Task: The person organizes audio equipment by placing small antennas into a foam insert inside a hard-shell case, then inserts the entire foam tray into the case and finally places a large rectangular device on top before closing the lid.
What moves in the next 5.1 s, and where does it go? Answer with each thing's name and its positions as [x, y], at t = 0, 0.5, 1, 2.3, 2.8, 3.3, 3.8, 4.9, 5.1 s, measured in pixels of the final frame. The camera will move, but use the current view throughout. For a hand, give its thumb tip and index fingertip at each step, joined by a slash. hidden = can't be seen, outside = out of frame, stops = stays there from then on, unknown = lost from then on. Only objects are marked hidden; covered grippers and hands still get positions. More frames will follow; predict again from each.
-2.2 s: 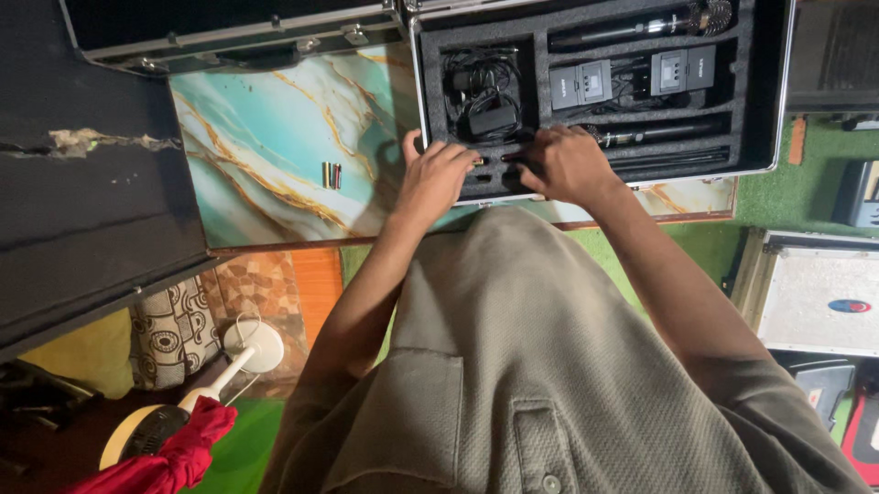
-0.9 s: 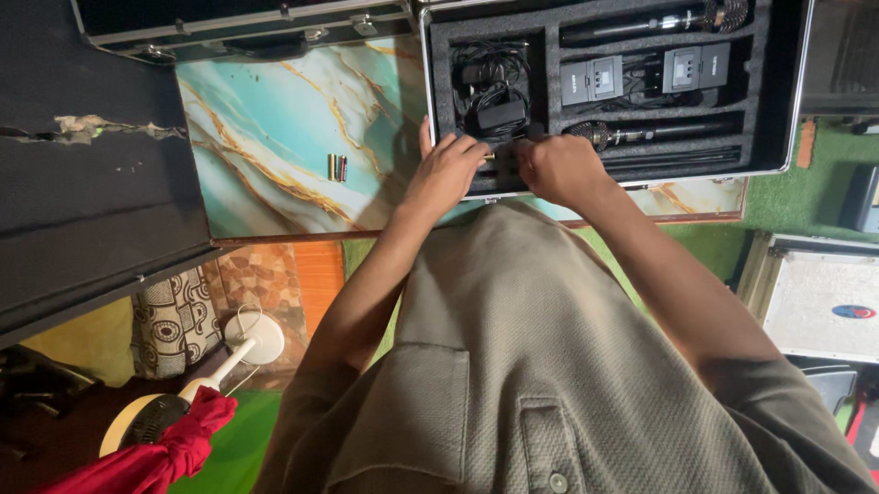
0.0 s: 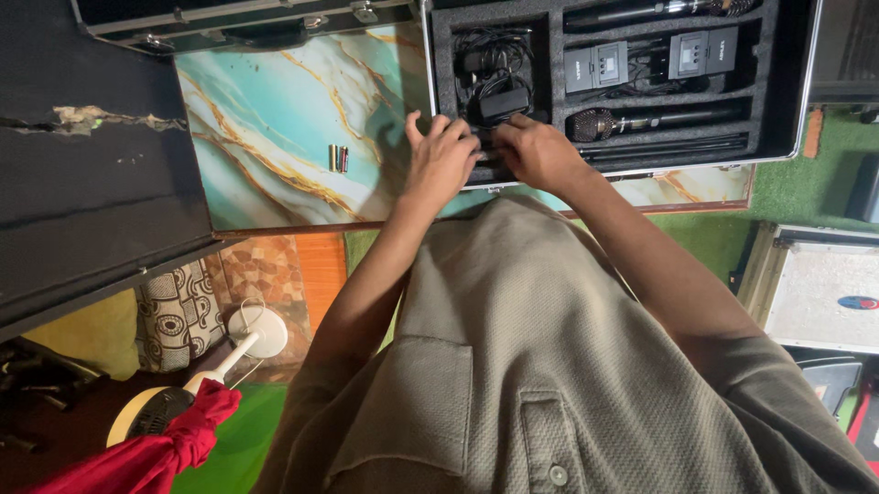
gold and black AA battery: [331, 156] [331, 156] [331, 156] [331, 156] [331, 156] [331, 156] [331, 156] [335, 163] [356, 166]
gold and black AA battery: [338, 158] [338, 158] [338, 158] [338, 158] [338, 158] [338, 158] [338, 158] [355, 169] [388, 171]
left hand: [476, 157]/[474, 150] [474, 162]/[476, 154] [473, 162]/[467, 158] [478, 167]/[479, 125] [413, 186]/[401, 146] [276, 211]/[253, 180] [321, 195]/[304, 146] [322, 190]/[310, 147] [342, 194]/[335, 149]
right hand: [504, 154]/[498, 142] [505, 160]/[508, 155] [504, 160]/[513, 159] [565, 154]/[565, 114] [494, 179]/[492, 138] [343, 192]/[329, 154] [334, 194]/[327, 145] [339, 199]/[333, 154] [372, 200]/[367, 154]

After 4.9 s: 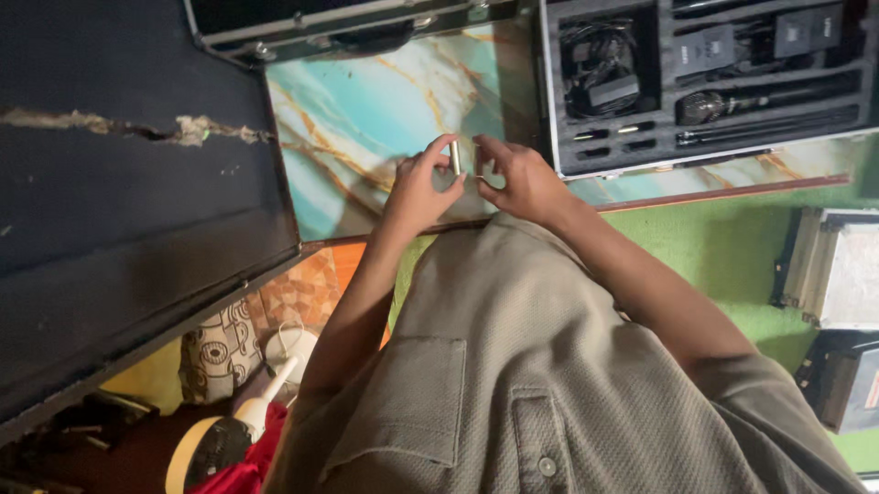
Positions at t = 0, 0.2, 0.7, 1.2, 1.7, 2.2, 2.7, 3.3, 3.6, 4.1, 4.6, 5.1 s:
gold and black AA battery: [455, 156] [487, 156] [584, 142] [612, 152] [606, 151] [608, 150] [605, 149] hidden hidden hidden hidden hidden
gold and black AA battery: [478, 161] [523, 157] [660, 145] [656, 143] [638, 145] [637, 145] hidden hidden hidden hidden hidden hidden
left hand: [462, 179]/[455, 135] [497, 179]/[496, 132] [608, 156]/[618, 118] [631, 156]/[630, 141] [618, 158]/[618, 145] [615, 159]/[620, 143] [613, 153]/[608, 149] [635, 152]/[605, 152] [644, 154]/[610, 154] [654, 149]/[613, 156] [642, 145]/[597, 153] [636, 143]/[596, 165]
right hand: [483, 187]/[477, 141] [530, 182]/[526, 136] [674, 158]/[668, 123] [679, 149]/[676, 139] [660, 145]/[657, 136] [668, 144]/[659, 143] [662, 145]/[646, 145] [659, 145]/[648, 150] [652, 151]/[655, 155] [653, 155]/[650, 147] [647, 156]/[659, 158] [646, 154]/[645, 157]

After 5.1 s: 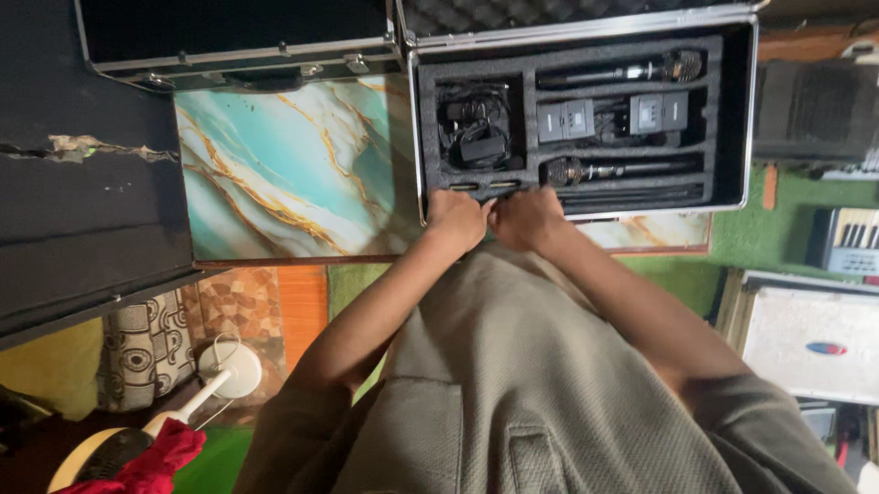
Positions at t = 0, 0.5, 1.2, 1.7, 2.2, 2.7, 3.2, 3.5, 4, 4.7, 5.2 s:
red and black battery: hidden hidden hidden hidden hidden hidden [458, 210] [496, 210] [496, 207] [499, 210] hidden
red and black battery: hidden hidden hidden hidden hidden hidden [464, 215] [519, 214] [515, 209] [514, 212] [511, 201]
left hand: [495, 204]/[466, 220] [485, 214]/[466, 224] [360, 220]/[353, 183] [375, 227]/[377, 182] [392, 228]/[380, 191] [391, 231]/[381, 189] [468, 218]/[465, 199] [504, 213]/[503, 203] [503, 213]/[497, 207] stops
right hand: [493, 216]/[504, 217] [495, 222]/[495, 210] [394, 234]/[395, 190] [398, 213]/[395, 180] [394, 205]/[404, 188] [390, 216]/[399, 201] [463, 237]/[463, 199] [523, 220]/[515, 201] [514, 214]/[510, 206] [515, 216]/[519, 210] [521, 208]/[512, 206]

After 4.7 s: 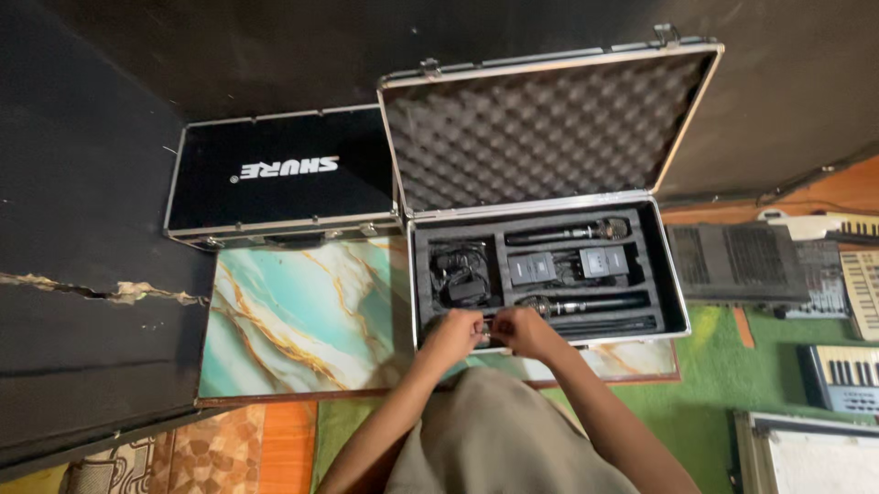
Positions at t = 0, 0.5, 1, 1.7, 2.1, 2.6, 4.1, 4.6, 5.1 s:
red and black battery: [481, 333] hidden hidden [465, 346] [465, 346] [465, 346] hidden hidden hidden
left hand: [486, 338]/[478, 331] [485, 332]/[477, 335] [491, 334]/[470, 343] [466, 299]/[467, 275] [450, 298]/[446, 261] [465, 310]/[459, 271] [681, 452]/[657, 442] outside outside
right hand: [496, 339]/[499, 334] [501, 333]/[494, 332] [499, 340]/[512, 343] [537, 303]/[532, 278] [604, 290]/[603, 252] [625, 304]/[625, 266] outside outside outside

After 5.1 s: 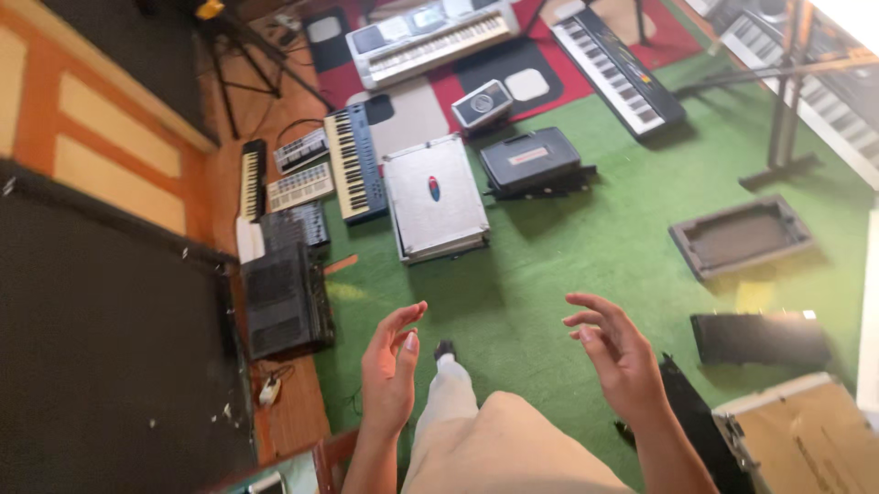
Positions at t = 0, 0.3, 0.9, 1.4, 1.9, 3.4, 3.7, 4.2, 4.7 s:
left hand: [414, 336]/[415, 308] [442, 250]/[450, 230] [504, 135]/[523, 126] [572, 126]/[589, 123] [730, 95]/[741, 86] outside outside outside outside
right hand: [584, 329]/[576, 298] [605, 280]/[605, 251] [600, 219]/[619, 201] [657, 225]/[683, 213] [819, 197]/[846, 183] outside outside outside outside

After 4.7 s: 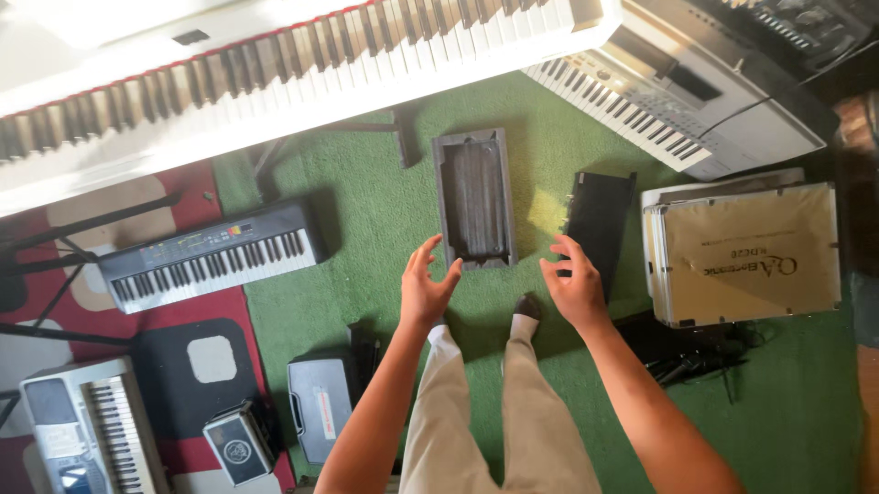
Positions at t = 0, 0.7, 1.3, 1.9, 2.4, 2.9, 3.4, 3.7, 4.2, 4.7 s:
dark gray foam tray: [474, 198] [474, 198] [473, 193] [475, 198] [480, 225] [494, 265] [523, 246] [580, 235] [730, 240] [788, 242]
left hand: [460, 265]/[438, 235] [456, 241]/[449, 233] [464, 238]/[459, 229] [459, 243]/[449, 231] [446, 259]/[431, 247] [432, 317]/[425, 286] [388, 442]/[380, 366] outside/[380, 442] outside outside/[673, 410]
right hand: [543, 263]/[558, 235] [512, 240]/[519, 225] [502, 236]/[505, 220] [506, 234]/[506, 225] [522, 256]/[528, 242] [572, 324]/[569, 294] [666, 376]/[669, 323] [818, 475]/[811, 382] outside outside

